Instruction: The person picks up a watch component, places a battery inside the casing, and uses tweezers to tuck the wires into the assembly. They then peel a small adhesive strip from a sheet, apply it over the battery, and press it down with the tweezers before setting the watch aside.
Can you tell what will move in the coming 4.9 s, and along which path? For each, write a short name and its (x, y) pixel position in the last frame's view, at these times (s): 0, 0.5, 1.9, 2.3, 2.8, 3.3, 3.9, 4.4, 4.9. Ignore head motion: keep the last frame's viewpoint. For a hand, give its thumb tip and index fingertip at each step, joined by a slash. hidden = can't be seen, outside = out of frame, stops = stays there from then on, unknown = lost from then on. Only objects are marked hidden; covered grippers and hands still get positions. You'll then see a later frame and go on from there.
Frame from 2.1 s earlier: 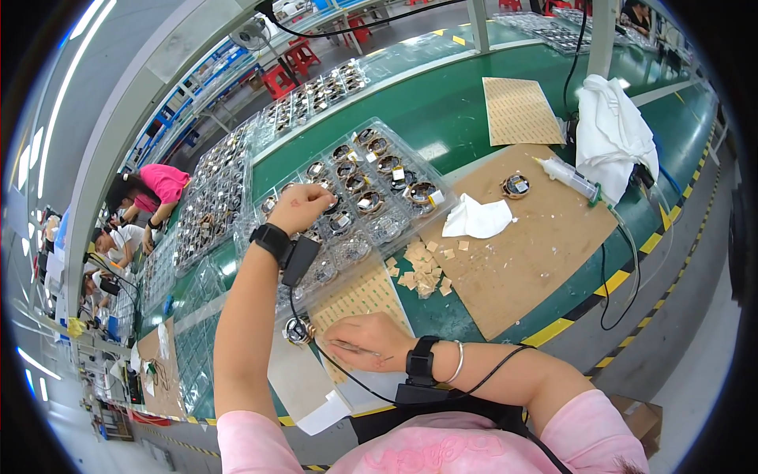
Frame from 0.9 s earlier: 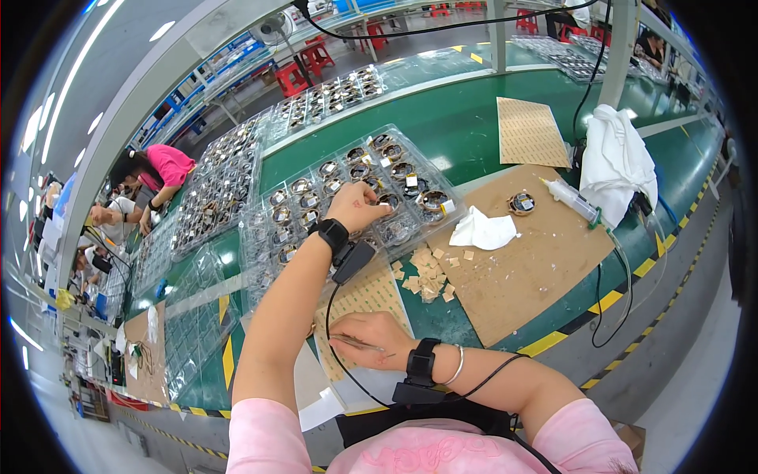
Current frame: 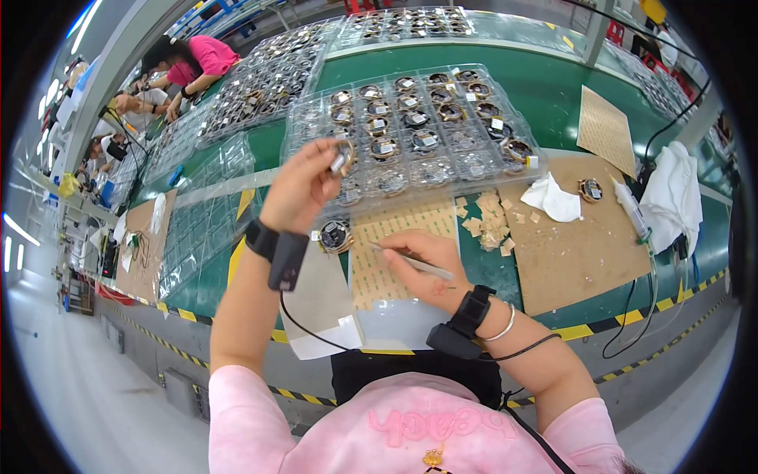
round open watch casing with wired battery: (342, 158) (314, 207) (367, 253) (360, 238) (373, 259) (381, 259) stops
metal tweezers: (412, 262) (451, 252) (446, 243) (403, 250) hidden hidden hidden hidden hidden
left hand: (326, 151)/(340, 142) (302, 202)/(314, 180) (370, 251)/(383, 237) (358, 234)/(361, 216) (375, 258)/(376, 233) (376, 262)/(385, 238) (377, 265)/(389, 241) stops
right hand: (386, 257)/(384, 246) (441, 238)/(421, 245) (422, 239)/(414, 249) (380, 253)/(389, 250) (385, 266)/(395, 264) (392, 254)/(400, 258) stops

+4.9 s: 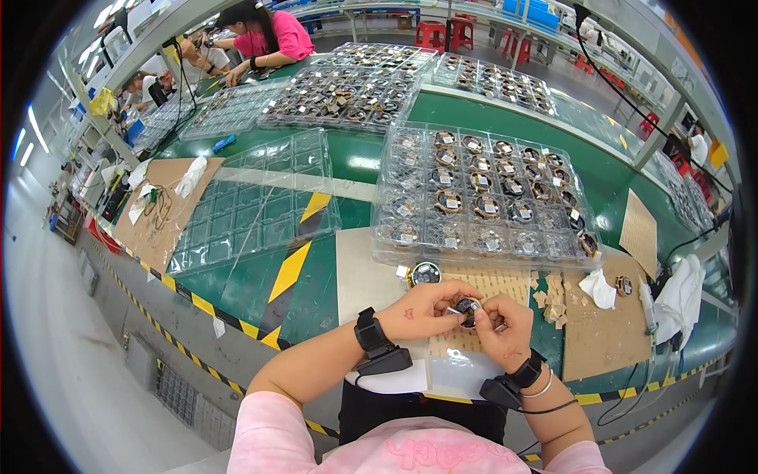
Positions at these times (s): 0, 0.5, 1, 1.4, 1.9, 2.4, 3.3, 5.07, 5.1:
left hand: (460, 318)/(479, 295) (459, 318)/(479, 297) (459, 318)/(476, 297) (459, 323)/(476, 305) (462, 322)/(471, 311) (463, 316)/(469, 304) (460, 314)/(465, 302) (467, 301)/(479, 291) (469, 299)/(481, 289)

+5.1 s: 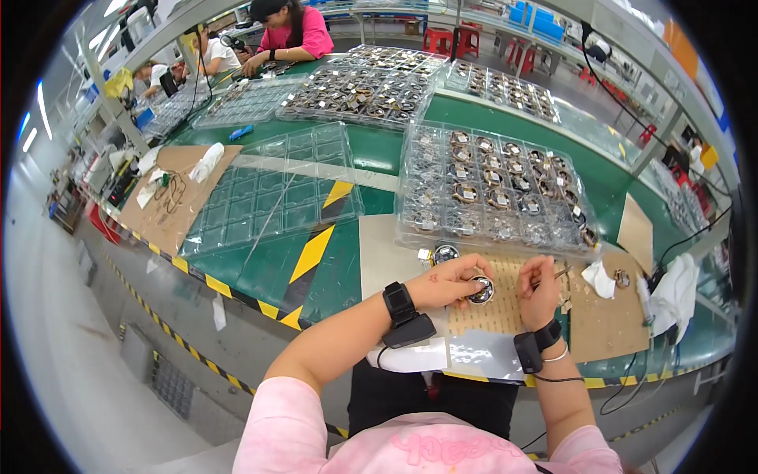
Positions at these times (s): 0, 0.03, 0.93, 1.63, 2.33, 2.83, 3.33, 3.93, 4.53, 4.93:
round open watch casing with wired battery: (480, 289) (481, 287) (481, 279) (481, 288) (478, 289) (472, 283) (466, 268) (483, 277) stops
metal tweezers: (547, 278) (549, 277) hidden (535, 281) (546, 281) (539, 279) (538, 265) (540, 271) (543, 274) (549, 295)
left hand: (480, 287)/(490, 278) (482, 285)/(493, 276) (481, 298)/(494, 271) (483, 311)/(496, 286) (483, 309)/(491, 282) (478, 303)/(484, 273) (475, 291)/(477, 263) (488, 298)/(494, 264) stops
right hand: (547, 258)/(523, 273) (549, 257)/(523, 272) (556, 252)/(528, 269) (544, 257)/(515, 278) (547, 257)/(519, 275) (553, 258)/(520, 264) (515, 254)/(517, 252) (532, 260)/(527, 257) (535, 258)/(523, 255) (530, 278)/(526, 272)

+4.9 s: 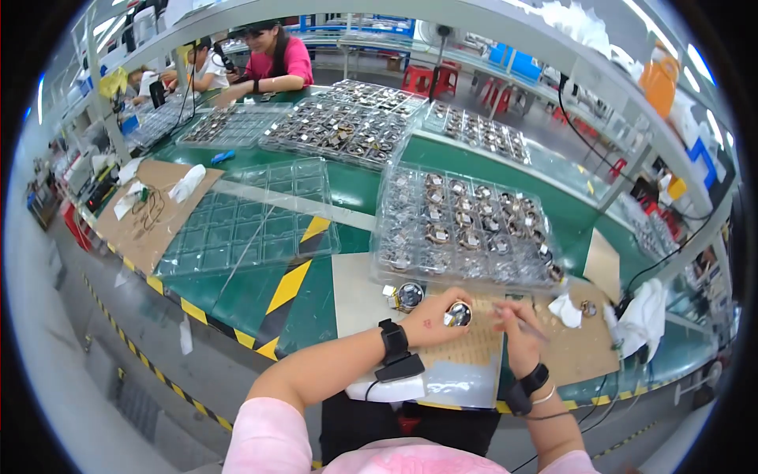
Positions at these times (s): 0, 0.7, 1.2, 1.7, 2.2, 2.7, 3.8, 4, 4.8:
metal tweezers: (522, 325) (523, 324) (502, 330) (501, 335) (499, 340) (503, 324) stops
left hand: (466, 328)/(468, 299) (470, 331)/(474, 300) (460, 335)/(465, 304) (453, 335)/(465, 305) (451, 338)/(463, 306) (456, 340)/(465, 306) (459, 335)/(467, 301) stops
right hand: (505, 309)/(500, 304) (509, 317)/(505, 314) (484, 328)/(487, 322) (478, 331)/(482, 323) (476, 335)/(482, 325) (483, 319)/(481, 320) (480, 327)/(483, 320) (483, 320)/(483, 318) (485, 327)/(485, 322)

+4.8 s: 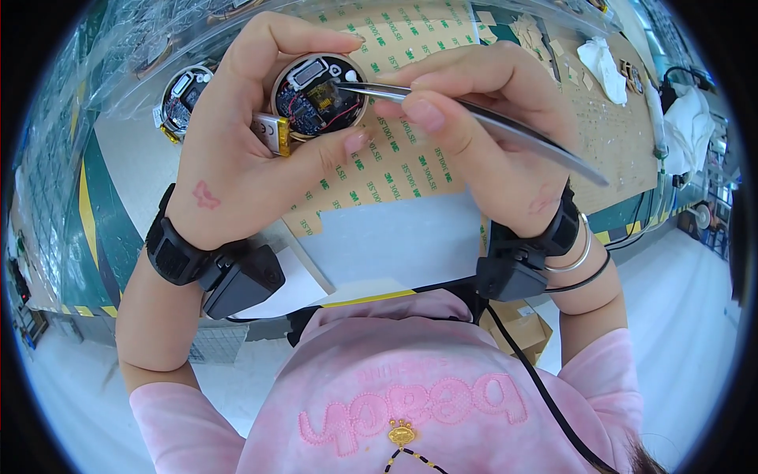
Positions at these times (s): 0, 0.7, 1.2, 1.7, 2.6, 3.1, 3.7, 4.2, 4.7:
round open watch casing with wired battery: (320, 97) (329, 107) (334, 111) (320, 102) (355, 103) (358, 101) (357, 99) (362, 109) (336, 96)
metal tweezers: (476, 113) (478, 101) (483, 106) (512, 136) (419, 158) (416, 160) (438, 145) (455, 161) (443, 169)
left hand: (352, 139)/(337, 40) (351, 148)/(347, 53) (350, 157)/(352, 65) (353, 147)/(349, 54) (387, 139)/(382, 69) (388, 136)/(383, 70) (380, 131)/(381, 63) (387, 148)/(388, 74) (366, 135)/(367, 54)
right hand: (419, 113)/(418, 93) (430, 88)/(430, 92) (438, 106)/(438, 102) (481, 117)/(471, 121) (378, 118)/(374, 99) (381, 115)/(379, 103) (380, 113)/(371, 94) (387, 120)/(376, 104) (375, 104)/(362, 82)

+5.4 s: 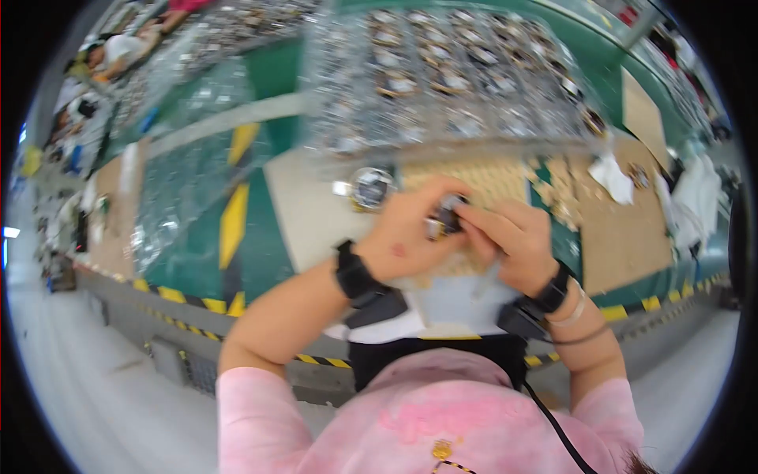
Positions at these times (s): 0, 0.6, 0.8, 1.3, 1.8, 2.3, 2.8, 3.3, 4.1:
round open watch casing with wired battery: (450, 213) (460, 222) (457, 220) (468, 225) (446, 228) (452, 233) (454, 237) stops
metal tweezers: (489, 273) (486, 263) (484, 264) (487, 265) (473, 279) (486, 285) (493, 290) (500, 297) (506, 299)
left hand: (460, 238)/(465, 192) (466, 242)/(478, 203) (465, 241)/(475, 202) (476, 244)/(485, 206) (460, 253)/(465, 211) (466, 255)/(472, 221) (457, 261)/(475, 226) stops
right hand: (474, 224)/(463, 208) (473, 223)/(472, 216) (472, 222)/(471, 215) (486, 227)/(484, 218) (473, 242)/(465, 227) (480, 250)/(471, 236) (478, 251)/(478, 243) (476, 257)/(479, 250) (480, 257)/(481, 253)

